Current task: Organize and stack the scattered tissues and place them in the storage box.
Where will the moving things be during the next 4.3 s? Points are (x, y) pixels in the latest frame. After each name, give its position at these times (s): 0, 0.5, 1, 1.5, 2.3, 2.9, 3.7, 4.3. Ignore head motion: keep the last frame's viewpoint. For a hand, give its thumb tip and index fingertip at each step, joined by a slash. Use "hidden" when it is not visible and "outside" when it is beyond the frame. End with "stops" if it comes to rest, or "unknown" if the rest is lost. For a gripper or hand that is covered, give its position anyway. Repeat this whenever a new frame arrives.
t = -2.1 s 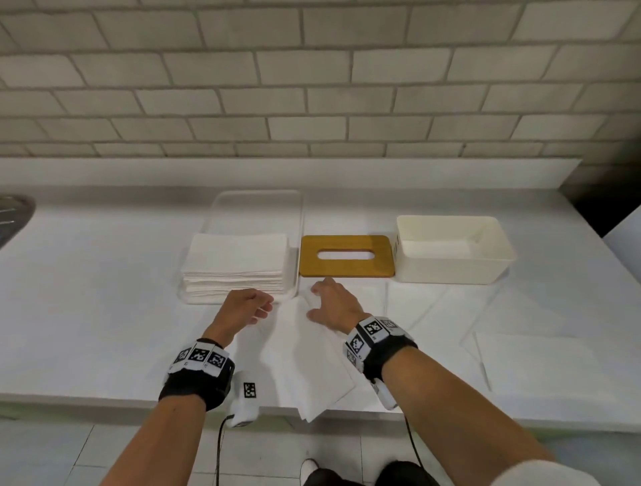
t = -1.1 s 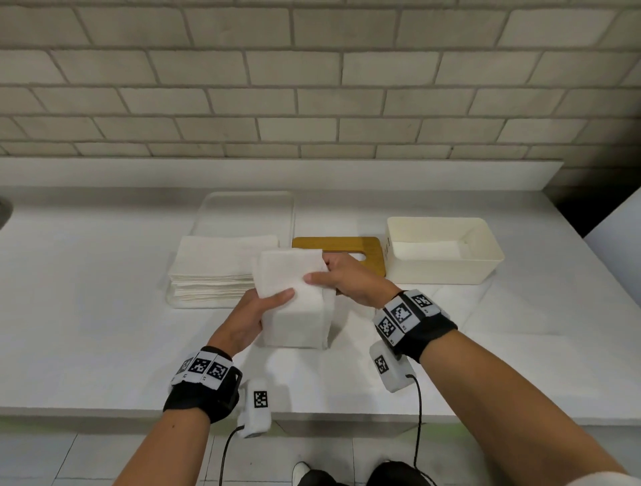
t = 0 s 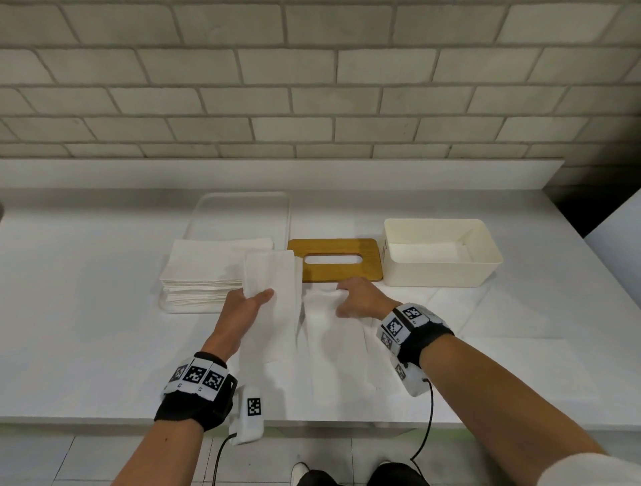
white tissue bundle: (270, 306) (319, 303) (310, 271) (323, 306) (303, 309) (301, 308) (304, 308) (307, 301)
left hand: (272, 289)/(270, 286) (286, 258)/(317, 264) (303, 260)/(311, 254) (295, 307)/(293, 292) (278, 319)/(272, 297) (275, 315)/(270, 304) (283, 321)/(276, 302) (275, 308)/(274, 299)
right hand: (340, 315)/(334, 297) (320, 276)/(321, 256) (333, 291)/(331, 275) (348, 295)/(346, 280) (333, 314)/(329, 296) (331, 309)/(329, 300) (330, 310)/(329, 303) (336, 304)/(334, 292)

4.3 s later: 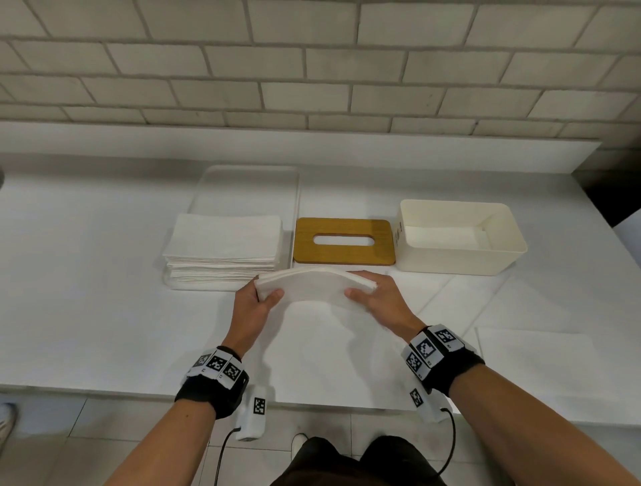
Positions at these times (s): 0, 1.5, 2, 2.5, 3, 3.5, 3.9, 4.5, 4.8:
white tissue bundle: (316, 284) (456, 239) (452, 235) stops
white tissue bundle: (416, 298) (416, 298) (416, 298) (406, 322) (386, 289) (346, 285) (343, 285) (387, 299) (356, 288)
left hand: (282, 290)/(281, 280) (433, 236)/(431, 244) (397, 221)/(397, 225) (366, 278)/(366, 281) (390, 289)/(384, 283) (353, 269)/(347, 261) (346, 266)/(345, 258) (377, 241)/(398, 254) (365, 278)/(361, 270)
right hand: (346, 288)/(344, 276) (477, 234)/(481, 240) (425, 271)/(424, 274) (408, 292)/(406, 274) (386, 274)/(389, 262) (452, 301)/(463, 281) (447, 294)/(451, 286) (389, 260)/(384, 252) (410, 277)/(400, 257)

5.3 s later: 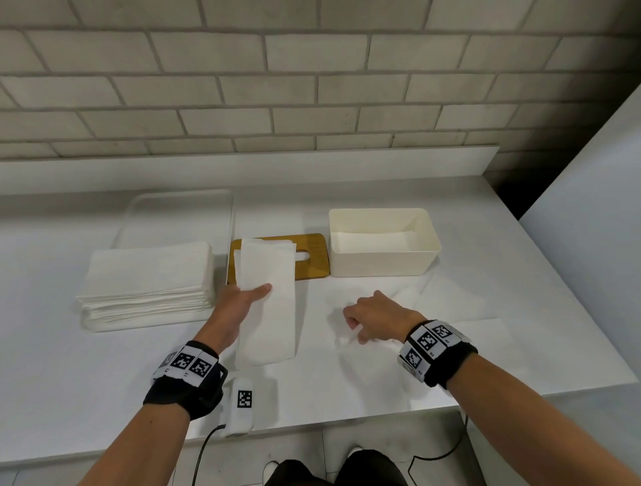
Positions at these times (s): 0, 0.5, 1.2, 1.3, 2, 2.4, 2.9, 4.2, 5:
white tissue bundle: (266, 303) (290, 299) (268, 264) (269, 259) (292, 295) (291, 306) (294, 298) (290, 298) (289, 291)
left hand: (272, 286)/(267, 278) (275, 276)/(279, 274) (264, 256)/(269, 246) (263, 253)/(267, 238) (257, 291)/(253, 281) (270, 307)/(258, 292) (274, 309)/(266, 283) (268, 308)/(266, 288) (268, 302)/(263, 275)
right hand: (360, 335)/(355, 325) (307, 268)/(302, 264) (302, 279)/(305, 272) (307, 271)/(306, 260) (333, 286)/(327, 278) (332, 296)/(326, 291) (327, 297)/(325, 292) (327, 299)/(321, 292) (325, 295)/(319, 275)

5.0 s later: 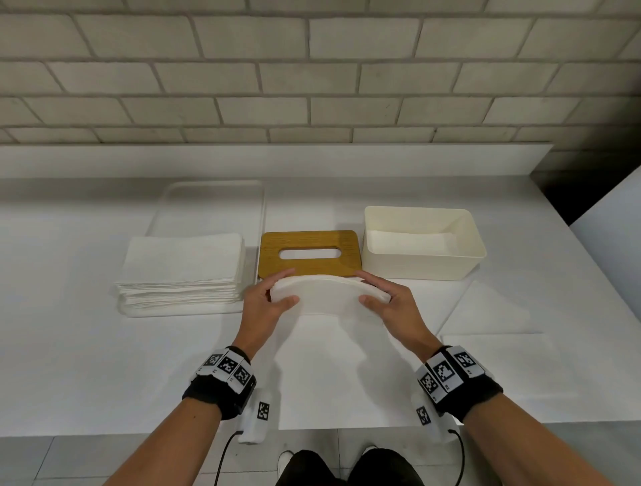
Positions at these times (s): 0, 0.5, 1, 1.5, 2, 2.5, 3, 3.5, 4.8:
white tissue bundle: (327, 293) (351, 270) (429, 225) (430, 238) (416, 241) stops
white tissue bundle: (513, 363) (513, 363) (513, 363) (513, 363) (513, 363) (513, 363) (512, 375) (455, 320) (408, 319)
left hand: (300, 300)/(296, 272) (313, 272)/(309, 255) (385, 222)/(383, 219) (393, 231)/(388, 216) (400, 227)/(388, 225) (374, 262)/(375, 263) (360, 288)/(363, 291) (406, 271)/(418, 299) (373, 284)/(374, 278)
right hand: (360, 297)/(354, 275) (393, 271)/(388, 263) (466, 226)/(460, 226) (461, 230)/(455, 224) (454, 224)/(453, 240) (493, 355)/(482, 323) (492, 374)/(496, 355) (444, 305)/(444, 291) (422, 303)/(415, 284)

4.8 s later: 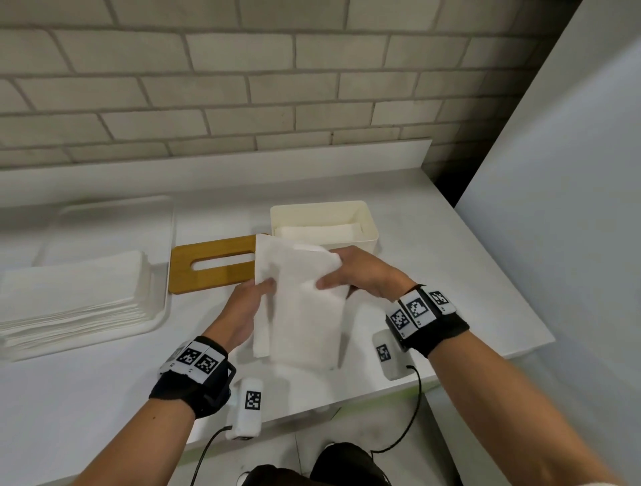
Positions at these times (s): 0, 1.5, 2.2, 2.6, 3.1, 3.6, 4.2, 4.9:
white tissue bundle: (301, 303) (243, 294) (249, 302) (251, 300) (251, 298) (254, 302) (258, 299) (329, 216)
left hand: (277, 279)/(281, 274) (206, 299)/(201, 286) (216, 311)/(212, 298) (214, 308)/(213, 297) (214, 308)/(209, 290) (211, 310)/(203, 284) (208, 310)/(208, 291) (281, 208)/(288, 201)
right hand: (317, 287)/(313, 272) (275, 290)/(268, 284) (272, 306)/(268, 301) (274, 299)/(270, 293) (272, 296)/(267, 284) (275, 300)/(270, 282) (289, 298)/(279, 291) (361, 209)/(355, 210)

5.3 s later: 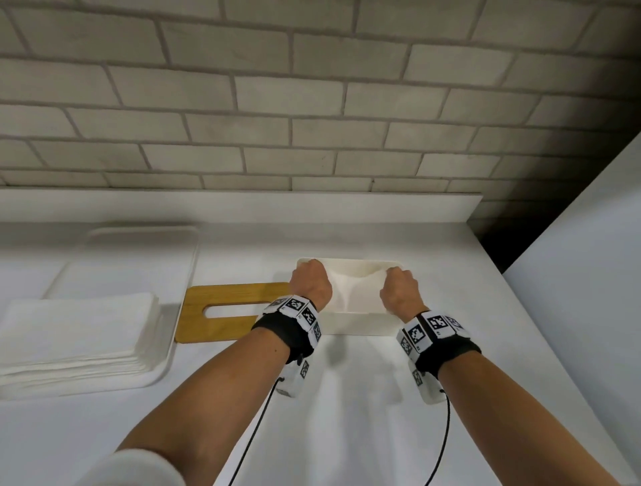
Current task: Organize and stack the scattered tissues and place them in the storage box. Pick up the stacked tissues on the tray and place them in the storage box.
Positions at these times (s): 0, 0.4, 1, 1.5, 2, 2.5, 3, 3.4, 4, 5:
thick stack of white tissues: hidden hidden hidden (54, 340) (49, 340) (40, 336) (93, 310) (178, 314) (240, 368) (248, 369)
left hand: (315, 280)/(314, 274) (321, 293)/(321, 286) (235, 248)/(237, 246) (38, 323)/(12, 331) (43, 334)/(22, 338) (33, 325)/(13, 335) (54, 268)/(92, 296) (160, 339)/(190, 336) (211, 368)/(225, 347) (212, 395)/(199, 332)
right hand: (391, 287)/(388, 277) (381, 295)/(382, 293) (282, 261)/(294, 283) (115, 321)/(130, 330) (96, 313)/(118, 315) (77, 329)/(101, 324) (165, 304)/(163, 303) (234, 309)/(227, 314) (283, 365)/(280, 349) (288, 404)/(298, 347)

